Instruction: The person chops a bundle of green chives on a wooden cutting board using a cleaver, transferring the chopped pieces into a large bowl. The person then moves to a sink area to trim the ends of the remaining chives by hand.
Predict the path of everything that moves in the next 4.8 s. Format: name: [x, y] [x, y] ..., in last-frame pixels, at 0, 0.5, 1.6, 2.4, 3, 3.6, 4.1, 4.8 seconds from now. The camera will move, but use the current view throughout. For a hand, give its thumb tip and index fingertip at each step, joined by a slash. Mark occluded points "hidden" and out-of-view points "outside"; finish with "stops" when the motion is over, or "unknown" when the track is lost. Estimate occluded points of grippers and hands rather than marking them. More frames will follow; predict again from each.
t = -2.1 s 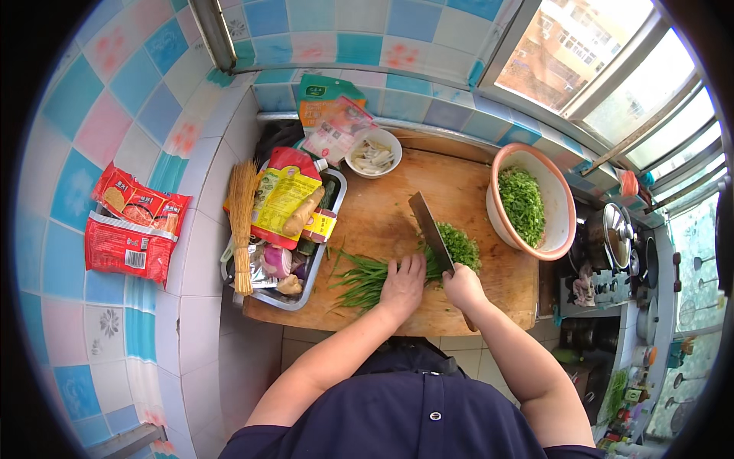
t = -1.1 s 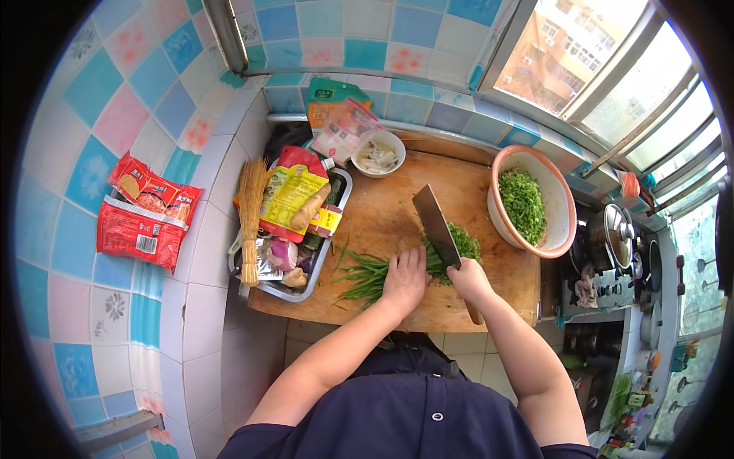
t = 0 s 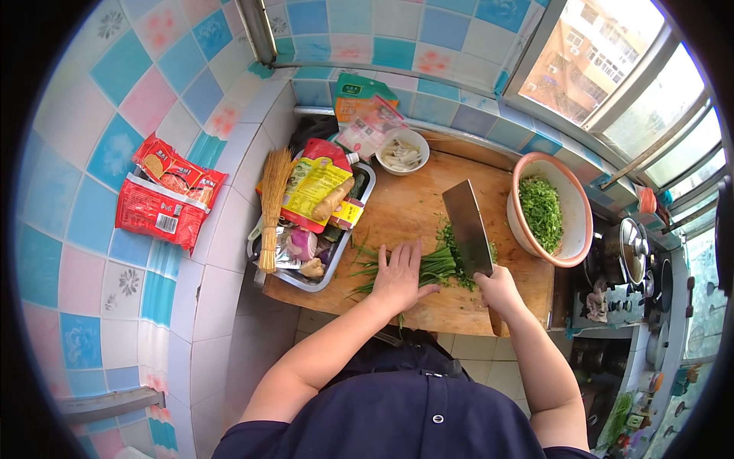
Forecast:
steel cleaver with wooden handle: [468, 229] [429, 263] [451, 244] [488, 243] [478, 252] [476, 260] [485, 261] [463, 265]
bunch of green chives: [420, 267] [415, 271] [423, 258] [440, 261] [449, 263] stops
left hand: [434, 287]/[415, 240] [408, 292]/[401, 259] [382, 251]/[380, 239] [436, 245]/[415, 211] [445, 289]/[441, 248] [441, 291]/[454, 257] [450, 268]/[451, 243] [440, 280]/[448, 267]
right hand: [476, 275]/[478, 280] [442, 305]/[446, 310] [457, 290]/[456, 295] [489, 289]/[486, 294] [481, 298]/[482, 303] [479, 307]/[479, 310] [480, 308]/[480, 313] [469, 307]/[474, 315]

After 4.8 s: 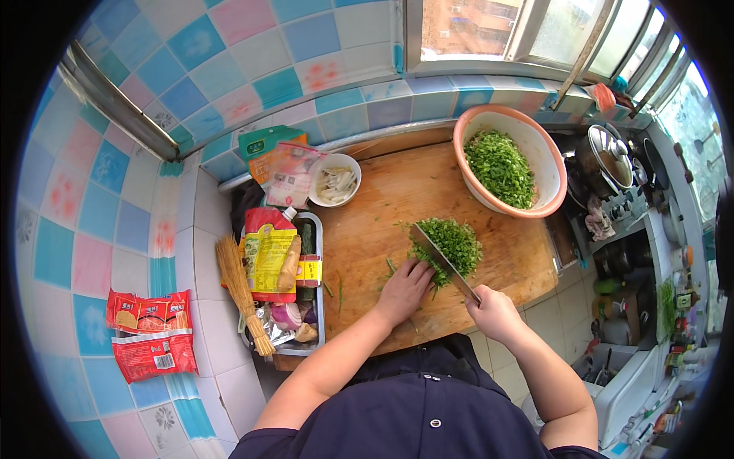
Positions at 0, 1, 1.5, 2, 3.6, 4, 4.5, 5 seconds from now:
steel cleaver with wooden handle: [444, 263] [440, 257] [424, 249] [439, 259] [436, 253] [425, 259] [437, 251] [423, 247]
right hand: [468, 301]/[476, 304] [468, 295]/[476, 297] [445, 284]/[453, 286] [464, 296]/[474, 298] [461, 292]/[470, 292] [450, 293]/[458, 294] [462, 291]/[468, 291] [445, 284]/[452, 284]

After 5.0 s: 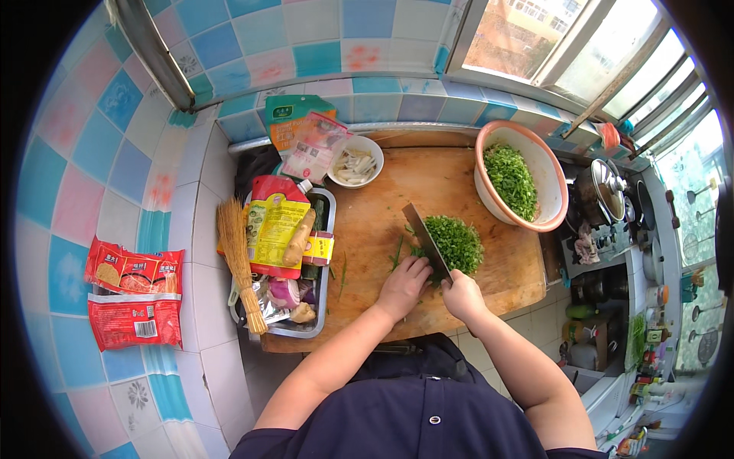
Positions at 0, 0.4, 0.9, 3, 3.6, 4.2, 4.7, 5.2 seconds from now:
steel cleaver with wooden handle: [427, 242] [436, 248] [427, 239] [438, 246] [433, 260] [431, 243] [424, 256] [444, 240]
right hand: [444, 280]/[450, 282] [459, 287]/[466, 290] [441, 278]/[445, 280] [456, 286]/[460, 289] [456, 296]/[462, 299] [447, 284]/[452, 287] [446, 294]/[452, 295] [455, 284]/[457, 286]

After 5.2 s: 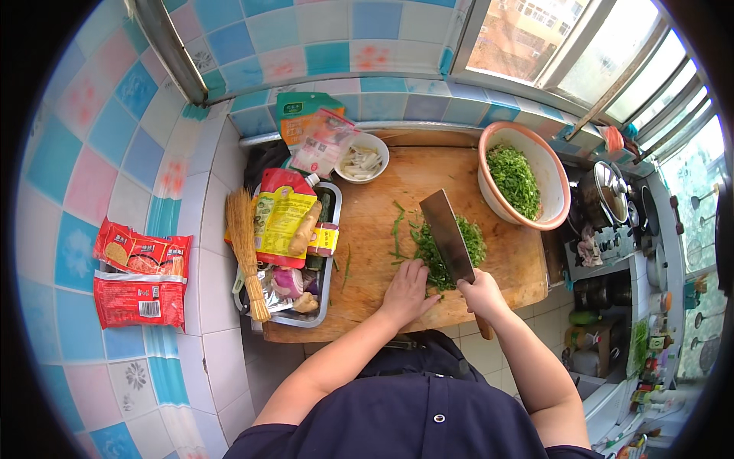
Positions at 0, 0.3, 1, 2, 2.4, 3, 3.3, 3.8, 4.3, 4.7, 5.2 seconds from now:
steel cleaver with wooden handle: [448, 238] [456, 242] [451, 247] [433, 254] [423, 246] [434, 252] [432, 239] [430, 252] [434, 240] [427, 252] [425, 235]
left hand: [434, 293]/[426, 270] [420, 278]/[423, 260] [400, 258]/[403, 249] [415, 276]/[416, 269] [416, 278]/[417, 273] [421, 275]/[421, 268] [417, 278]/[419, 270] [414, 277]/[418, 269] [414, 277]/[417, 269] [413, 277]/[416, 269] [405, 281]/[413, 269]
right hand: [458, 281]/[460, 283] [466, 286]/[466, 288] [465, 294]/[465, 294] [449, 294]/[457, 298] [437, 283]/[444, 285] [446, 292]/[450, 295] [443, 281]/[448, 285] [451, 289]/[457, 292] [449, 282]/[452, 284] [446, 291]/[450, 292] [437, 277]/[440, 280]

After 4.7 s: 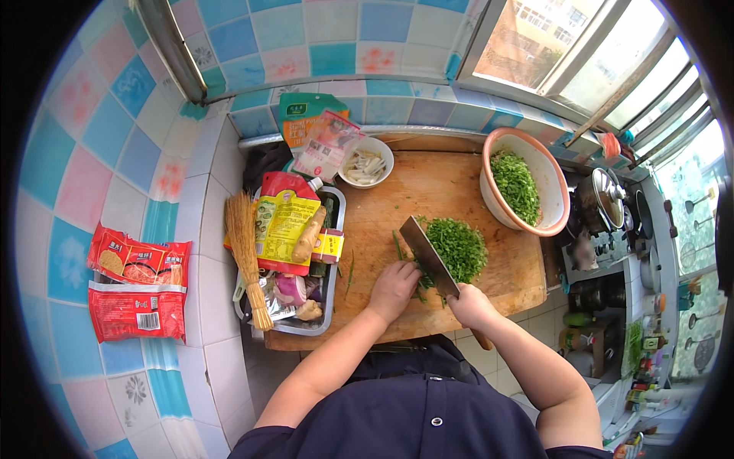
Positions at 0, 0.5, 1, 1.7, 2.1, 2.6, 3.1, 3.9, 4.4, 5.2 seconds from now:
steel cleaver with wooden handle: [429, 257] [426, 240] [449, 245] [436, 256] [427, 262] [424, 248] [412, 249] [427, 258] stops
left hand: [414, 282]/[418, 274] [407, 286]/[415, 274] [407, 274]/[401, 256] [415, 285]/[409, 265] [413, 285]/[412, 280] [411, 282]/[410, 278] [414, 286]/[414, 280] [404, 278]/[402, 272] [410, 278]/[408, 275] [410, 285]/[411, 279]
right hand: [448, 296]/[452, 297] [438, 282]/[442, 285] [463, 291]/[464, 294] [463, 294]/[467, 296] [452, 296]/[459, 297] [445, 286]/[451, 288] [434, 284]/[441, 283] [452, 296]/[458, 294] [455, 297]/[462, 298] [449, 295]/[453, 294]

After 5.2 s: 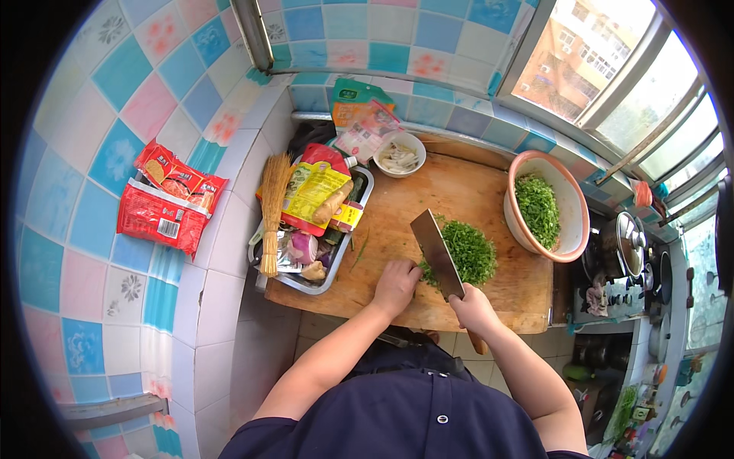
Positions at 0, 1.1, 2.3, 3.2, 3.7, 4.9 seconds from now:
steel cleaver with wooden handle: [437, 255] [431, 243] [435, 255] [419, 247] [424, 265] [421, 249]
bunch of green chives: [428, 270] [429, 273] [428, 271] [448, 257] [461, 253] [461, 253]
left hand: [418, 279]/[419, 273] [419, 279]/[419, 272] [416, 272]/[416, 266] [409, 273]/[411, 269] [384, 267]/[368, 243] [389, 269]/[391, 262]
right hand: [451, 296]/[455, 298] [441, 283]/[445, 283] [450, 296]/[456, 297] [433, 286]/[440, 287] [442, 301]/[445, 300] [435, 289]/[439, 290]

